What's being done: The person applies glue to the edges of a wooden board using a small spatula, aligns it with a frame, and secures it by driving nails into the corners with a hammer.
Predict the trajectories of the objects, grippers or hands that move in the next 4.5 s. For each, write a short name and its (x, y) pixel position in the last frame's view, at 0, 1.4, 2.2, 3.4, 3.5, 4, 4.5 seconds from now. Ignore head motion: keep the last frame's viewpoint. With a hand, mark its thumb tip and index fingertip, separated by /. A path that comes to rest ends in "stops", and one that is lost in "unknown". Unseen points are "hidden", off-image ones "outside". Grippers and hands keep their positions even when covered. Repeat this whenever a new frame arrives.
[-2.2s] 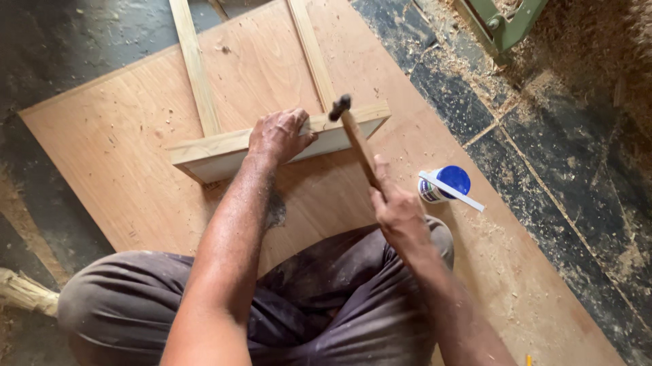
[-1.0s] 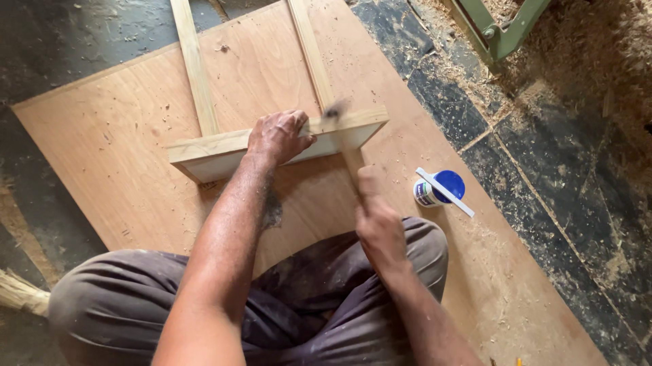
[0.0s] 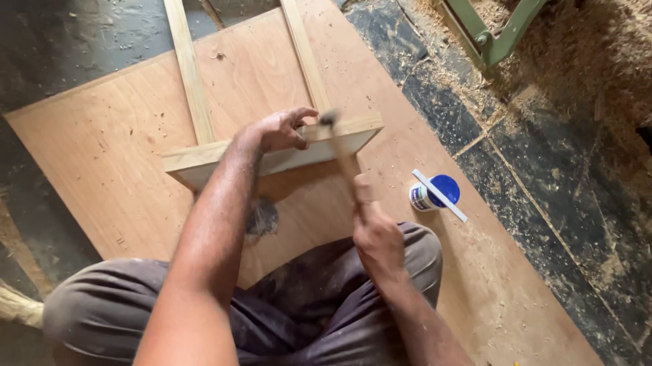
wooden-handled ball-peen hammer: (348, 168) (369, 196) (380, 192) (247, 180) (244, 174) (248, 183) (274, 182)
left hand: (303, 151)/(315, 116) (420, 334)/(443, 340) (194, 149)/(193, 147) (195, 160)/(195, 152) (195, 160)/(196, 154) (193, 163)/(198, 157) (201, 165)/(191, 152)
right hand: (357, 209)/(367, 174) (367, 215)/(373, 188) (377, 202)/(374, 199) (278, 212)/(266, 174) (275, 210)/(266, 172) (279, 214)/(273, 177) (292, 217)/(288, 176)

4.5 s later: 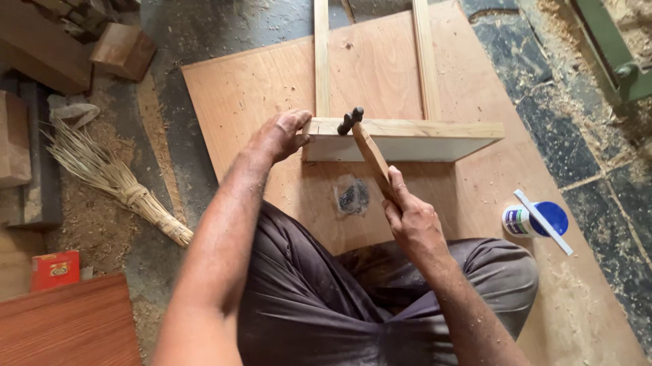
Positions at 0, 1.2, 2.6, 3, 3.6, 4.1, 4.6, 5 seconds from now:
wooden-handled ball-peen hammer: (378, 167) (367, 150) (362, 151) (376, 148) (365, 157) (364, 159) (358, 155) (365, 158)
right hand: (385, 203)/(393, 164) (381, 191)/(388, 154) (373, 195)/(383, 159) (380, 193)/(394, 160) (377, 193)/(385, 160) (373, 200)/(379, 167) (374, 193)/(378, 160) (375, 197)/(382, 166)

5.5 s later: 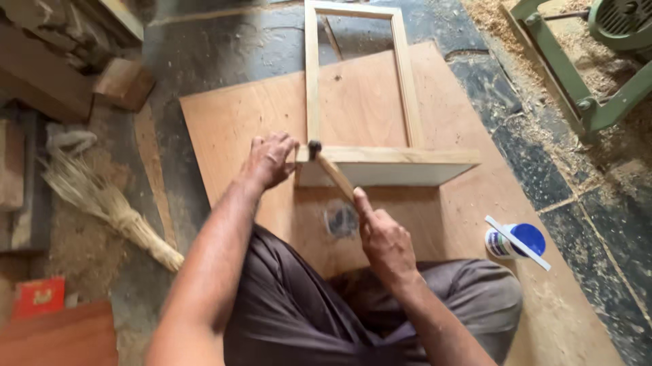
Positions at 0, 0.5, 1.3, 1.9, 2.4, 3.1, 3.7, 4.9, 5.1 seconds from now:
wooden-handled ball-peen hammer: (343, 185) (438, 227) (458, 237) (451, 233) (452, 227) (405, 188) (403, 187) (429, 170) (397, 192)
small steel nail: hidden hidden hidden (348, 186) (358, 156) (361, 158) (361, 156) (361, 155) hidden
left hand: (294, 158)/(296, 139) (323, 207)/(322, 205) (321, 225)/(318, 218) (346, 193)/(351, 186) (363, 159)/(360, 156) (362, 158)/(363, 153) (358, 159)/(360, 155) (355, 166)/(349, 144) (354, 166)/(351, 142)
right hand: (364, 213)/(360, 183) (435, 246)/(432, 227) (454, 254)/(454, 234) (448, 252)/(450, 229) (443, 250)/(455, 223) (417, 226)/(424, 190) (414, 224)/(424, 188) (429, 222)/(451, 195) (412, 223)/(422, 197)

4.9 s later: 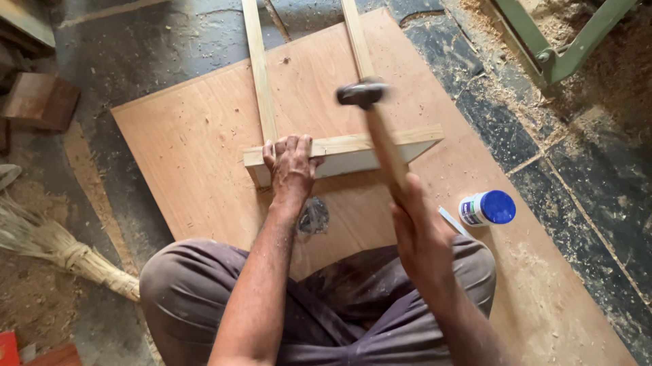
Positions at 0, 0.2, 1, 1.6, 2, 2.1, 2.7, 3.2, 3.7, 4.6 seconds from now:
wooden-handled ball-peen hammer: (390, 163) (364, 186) (382, 172) (364, 180) (372, 172) (377, 184) (360, 189) (409, 208) (424, 221) (455, 230)
left hand: (320, 163)/(311, 141) (319, 163)/(312, 139) (326, 138)/(330, 132) (323, 129)/(324, 133) (319, 124)/(322, 131) (318, 124)/(321, 131) (312, 120)/(315, 126) (304, 193)/(298, 200) (298, 233)/(296, 228) (398, 170)/(402, 165)
right hand: (399, 216)/(416, 187) (384, 216)/(390, 188) (386, 212)/(400, 181) (380, 221)/(387, 188) (382, 218)/(391, 188) (379, 219)/(386, 189) (370, 222)/(376, 190) (406, 231)/(406, 208) (424, 235)/(421, 222) (450, 246)/(452, 226)

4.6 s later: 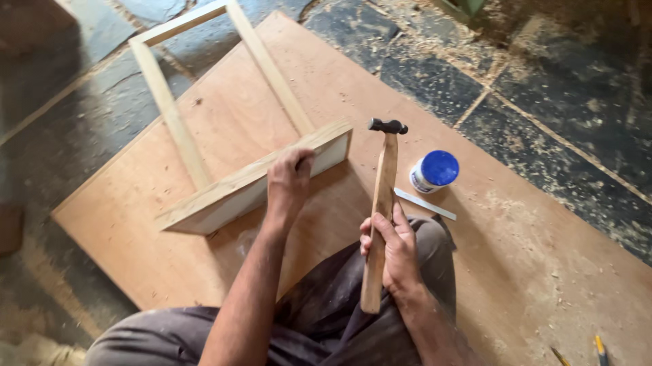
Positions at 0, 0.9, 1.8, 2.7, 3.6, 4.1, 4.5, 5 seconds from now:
wooden-handled ball-peen hammer: (383, 198) (387, 168) (395, 174) (354, 183) (341, 172) (348, 188) (316, 188) (283, 195)
small steel nail: hidden hidden hidden (302, 166) (301, 166) (278, 186) (255, 185) (255, 183)
left hand: (309, 159)/(311, 152) (336, 133)/(337, 134) (325, 127)/(328, 128) (301, 170)/(304, 174) (300, 169)/(305, 173) (275, 186)/(278, 188) (253, 188)/(259, 192) (252, 187)/(260, 192)
right hand: (379, 217)/(383, 194) (400, 203)/(406, 170) (402, 213)/(414, 182) (367, 222)/(373, 187) (353, 214)/(352, 181) (358, 227)/(366, 191) (334, 227)/(337, 190) (310, 226)/(301, 193)

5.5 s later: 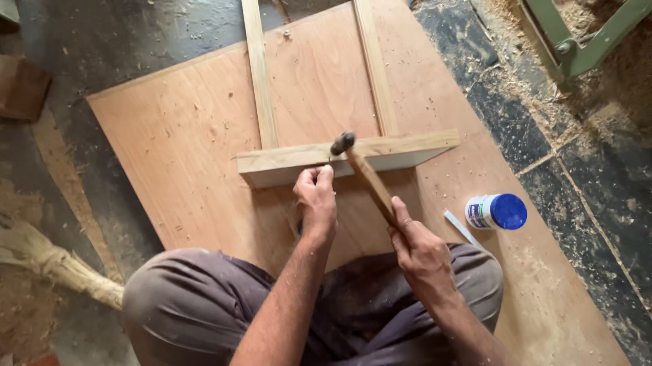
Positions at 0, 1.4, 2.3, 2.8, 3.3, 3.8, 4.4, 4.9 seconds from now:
wooden-handled ball-peen hammer: (375, 190) (319, 185) (403, 196) (395, 190) (374, 184) (441, 194) (449, 182) (440, 194)
small steel nail: (330, 162) (278, 162) (310, 169) (333, 159) (333, 161) (380, 162) (378, 162) (373, 165)
left hand: (328, 162)/(330, 168) (277, 165)/(280, 172) (308, 171)/(310, 174) (331, 164)/(332, 170) (330, 164)/(333, 171) (378, 166)/(378, 170) (375, 165)/(375, 175) (371, 170)/(371, 173)
right hand: (391, 228)/(397, 192) (347, 223)/(343, 187) (404, 240)/(418, 206) (408, 234)/(419, 198) (393, 229)/(399, 192) (439, 241)/(457, 211) (453, 232)/(474, 202) (438, 239)/(458, 209)

